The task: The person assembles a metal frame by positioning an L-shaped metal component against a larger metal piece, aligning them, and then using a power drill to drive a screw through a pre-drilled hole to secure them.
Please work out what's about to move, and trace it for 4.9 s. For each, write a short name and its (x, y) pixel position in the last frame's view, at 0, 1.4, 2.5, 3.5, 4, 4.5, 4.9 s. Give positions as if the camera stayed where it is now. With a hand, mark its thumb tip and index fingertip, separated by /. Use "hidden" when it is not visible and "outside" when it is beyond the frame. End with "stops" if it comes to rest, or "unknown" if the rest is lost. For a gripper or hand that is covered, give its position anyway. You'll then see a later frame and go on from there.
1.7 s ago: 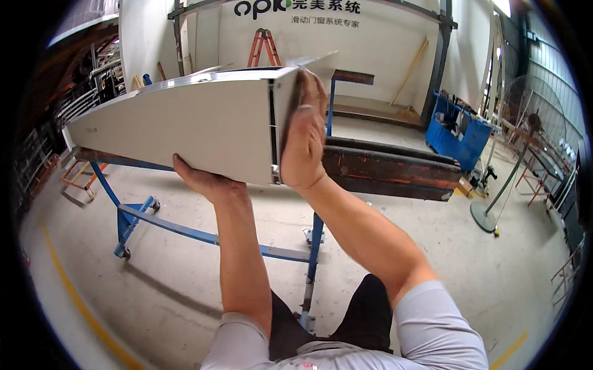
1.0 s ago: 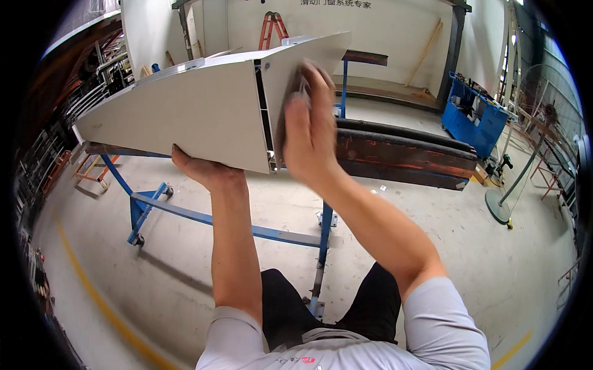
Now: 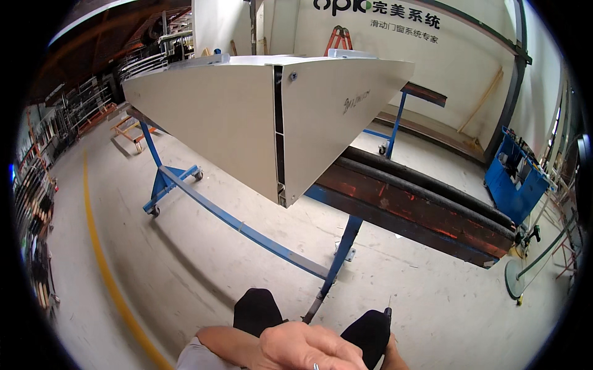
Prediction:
blue and black cordless drill: (387, 319) (367, 338) (422, 322) (469, 260) (464, 268) (458, 264) (456, 261)
long silver screw: (316, 366) (279, 224) (310, 227) (319, 202) (321, 204) (317, 202) (315, 199)
left hand: outside (282, 227)/(288, 228) (311, 230)/(332, 238) (325, 204)/(351, 200) (328, 207)/(353, 204) (321, 208)/(343, 203) (317, 203)/(340, 198)
right hand: (380, 332)/(379, 332) (345, 354)/(377, 311) (406, 349)/(428, 284) (454, 300)/(467, 216) (448, 307)/(454, 227) (441, 305)/(447, 225) (439, 303)/(444, 226)

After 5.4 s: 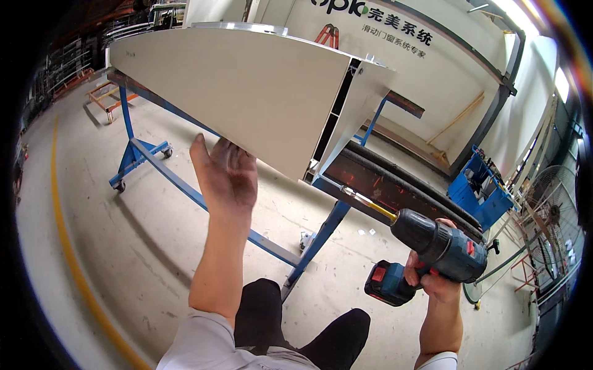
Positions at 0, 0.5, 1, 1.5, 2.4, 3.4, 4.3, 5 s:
blue and black cordless drill: (440, 250) (439, 247) (438, 248) (434, 249) (430, 246) (424, 248) (418, 247) (418, 240)
L-shaped beige metal frame: (232, 88) (233, 86) (240, 88) stops
long silver screw: (330, 182) (336, 183) (337, 188) (329, 188) (325, 187) (315, 187) stops
left hand: (196, 136)/(231, 122) (206, 106)/(224, 81) (204, 107)/(224, 82) (202, 108)/(223, 84) (203, 108)/(226, 86) (197, 110)/(222, 87) (200, 106)/(223, 84) (201, 107)/(227, 86)
right hand: (425, 283)/(436, 213) (424, 284)/(432, 217) (422, 283)/(431, 218) (421, 284)/(428, 218) (415, 274)/(420, 219) (398, 271)/(412, 224) (391, 271)/(406, 222) (399, 268)/(409, 212)

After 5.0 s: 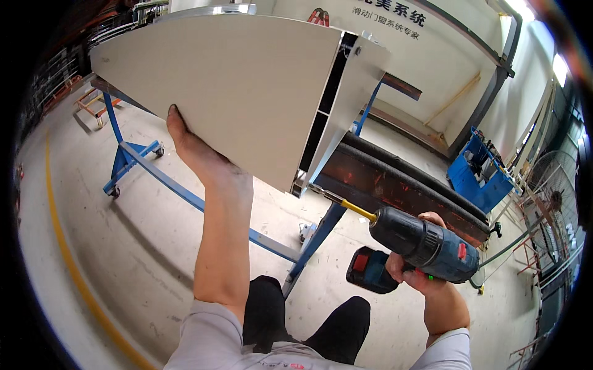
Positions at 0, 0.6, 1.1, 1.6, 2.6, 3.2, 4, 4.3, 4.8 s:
blue and black cordless drill: (425, 247) (426, 246) (427, 249) (436, 316) (426, 178) (456, 251) (419, 269) (419, 263) (425, 259)
L-shaped beige metal frame: (218, 88) (211, 86) (191, 79) (187, 78) (196, 75) stops
left hand: (174, 112)/(201, 84) (176, 114)/(201, 85) (181, 106)/(202, 79) (180, 105)/(206, 75) (184, 105)/(211, 76) (182, 105)/(211, 75) (177, 103)/(202, 73) (173, 101)/(197, 70) (177, 104)/(200, 76)
right hand: (405, 277)/(416, 216) (408, 271)/(410, 213) (410, 286)/(421, 211) (392, 355)/(426, 261) (382, 177)/(481, 151) (400, 264)/(482, 184) (398, 303)/(418, 228) (401, 295)/(417, 222) (409, 281)/(423, 219)

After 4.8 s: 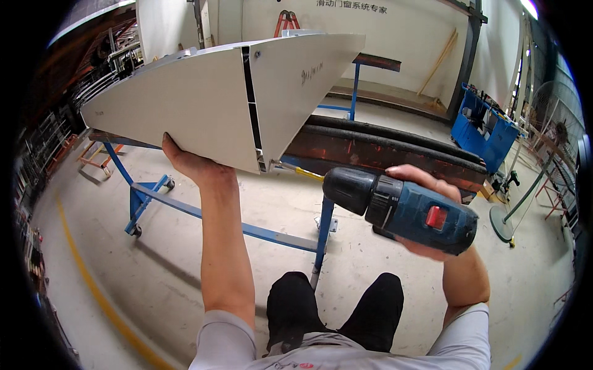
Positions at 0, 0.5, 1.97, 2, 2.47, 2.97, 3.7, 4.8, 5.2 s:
blue and black cordless drill: (403, 209) (400, 203) (319, 296) (319, 294) (282, 355) hidden hidden (46, 160) (63, 139)
L-shaped beige metal frame: (176, 106) (167, 112) (175, 100) (179, 106) (95, 111) stops
left hand: (168, 135)/(180, 108) (165, 136)/(181, 109) (153, 149)/(163, 138) (154, 149)/(164, 139) (205, 332)/(220, 340) unknown
right hand: (396, 236)/(387, 171) (398, 225)/(383, 164) (318, 312)/(318, 285) (316, 310)/(319, 282) outside/(290, 341) (257, 359)/(261, 347) (113, 244)/(117, 247) (82, 185)/(84, 188) (88, 176)/(89, 179)

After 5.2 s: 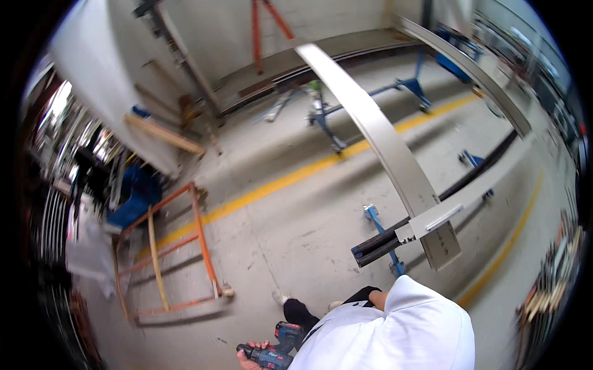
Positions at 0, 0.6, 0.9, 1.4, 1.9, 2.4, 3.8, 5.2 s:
blue and black cordless drill: (272, 352) (251, 209) (292, 189) (358, 168) (375, 160) (369, 167) (331, 239) (319, 261)
left hand: (235, 351)/(249, 347) (245, 177)/(253, 187) (297, 156)/(301, 168) (375, 158)/(371, 169) (396, 162)/(387, 169) (388, 170)/(379, 176) (321, 248)/(323, 244) (309, 266)/(310, 266)
right hand: (364, 299)/(365, 298) (327, 298)/(328, 299) (313, 294)/(313, 295) (326, 300)/(325, 301) (364, 88)/(379, 85) (336, 107)/(357, 100) (324, 283)/(328, 289) (311, 245)/(312, 266)

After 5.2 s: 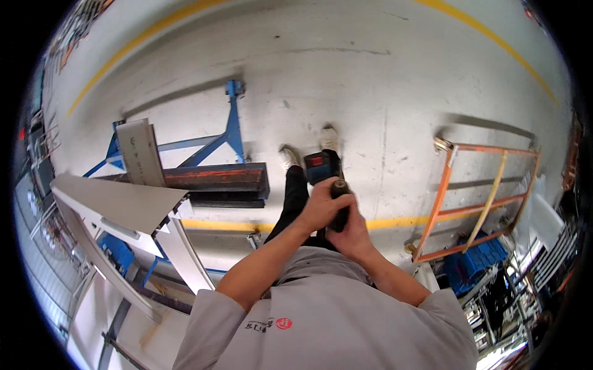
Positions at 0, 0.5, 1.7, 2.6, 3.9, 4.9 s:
blue and black cordless drill: (332, 190) (349, 130) (354, 109) (219, 205) hidden hidden
L-shaped beige metal frame: (102, 199) (102, 199) (102, 199) (99, 200) (79, 207) (84, 207)
long beige metal panel: (174, 242) (174, 242) hidden (196, 231) (234, 294) (240, 292)
long silver screw: hidden (343, 99) (353, 86) hidden hidden hidden
left hand: (350, 197)/(348, 193) (319, 224)/(313, 213) (280, 246)/(280, 242) (181, 249)/(172, 246) (243, 287)/(240, 292) (250, 290)/(250, 292)
right hand: (333, 224)/(345, 190) (350, 144)/(357, 132) (354, 120)/(364, 115) (166, 210)/(162, 163) (75, 210)/(100, 172) (131, 217)/(141, 183)

